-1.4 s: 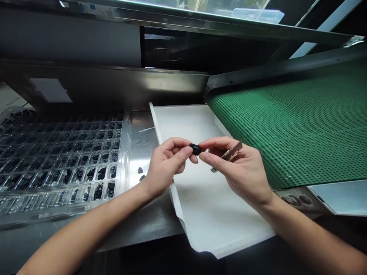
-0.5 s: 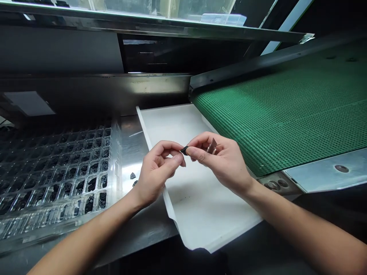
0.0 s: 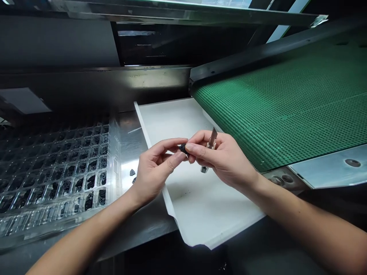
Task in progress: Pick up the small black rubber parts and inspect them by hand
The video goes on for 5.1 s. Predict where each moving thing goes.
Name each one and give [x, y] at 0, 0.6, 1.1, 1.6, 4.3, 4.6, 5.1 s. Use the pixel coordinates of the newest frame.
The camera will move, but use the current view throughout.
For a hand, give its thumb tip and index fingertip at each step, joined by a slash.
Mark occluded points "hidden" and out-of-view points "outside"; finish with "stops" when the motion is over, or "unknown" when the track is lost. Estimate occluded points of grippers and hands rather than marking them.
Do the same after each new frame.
small black rubber part: [183, 149] [177, 145] [176, 145] [176, 147] hidden hidden hidden
small black rubber part: hidden hidden hidden hidden outside [169, 157] [180, 156]
thin metal blade tool: [210, 147] [186, 146] [190, 146] [190, 147] [191, 168] [201, 166] [194, 160]
left hand: [187, 155]/[187, 142] [177, 143]/[180, 137] [178, 146]/[179, 139] [177, 146]/[180, 140] outside/[18, 139] [149, 107]/[183, 107] [169, 123]/[185, 113]
right hand: [183, 145]/[189, 153] [192, 145]/[179, 135] [186, 148]/[176, 136] [188, 147]/[177, 137] [178, 163]/[174, 162] [181, 160]/[175, 154] [180, 156]/[181, 156]

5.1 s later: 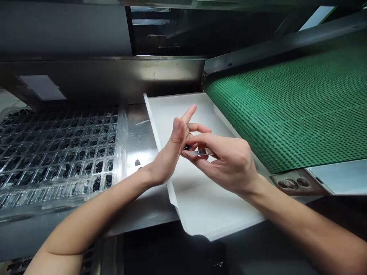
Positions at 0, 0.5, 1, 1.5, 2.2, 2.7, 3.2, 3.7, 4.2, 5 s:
small black rubber part: [188, 147] [185, 142] [190, 138] [192, 135] [195, 136] [194, 136] [194, 137] [194, 137] [192, 131] [193, 133]
thin metal blade tool: [201, 153] [213, 150] [220, 143] [220, 141] [220, 144] [218, 151] [231, 148] [230, 146] [215, 126] [207, 137]
left hand: [180, 112]/[197, 104] [172, 113]/[187, 107] [194, 137]/[186, 112] [195, 135]/[184, 112] [196, 135]/[189, 125] [197, 138]/[190, 124] [194, 130]/[210, 134] [200, 144]/[202, 129] [199, 139]/[195, 123] [198, 139]/[194, 127]
right hand: [187, 147]/[189, 147] [193, 143]/[191, 147] [198, 135]/[199, 139] [198, 137]/[201, 138] [196, 139]/[200, 133] [199, 139]/[196, 137] [204, 137]/[198, 135] [206, 137]/[198, 133] [218, 131]/[200, 113] [204, 139]/[194, 121]

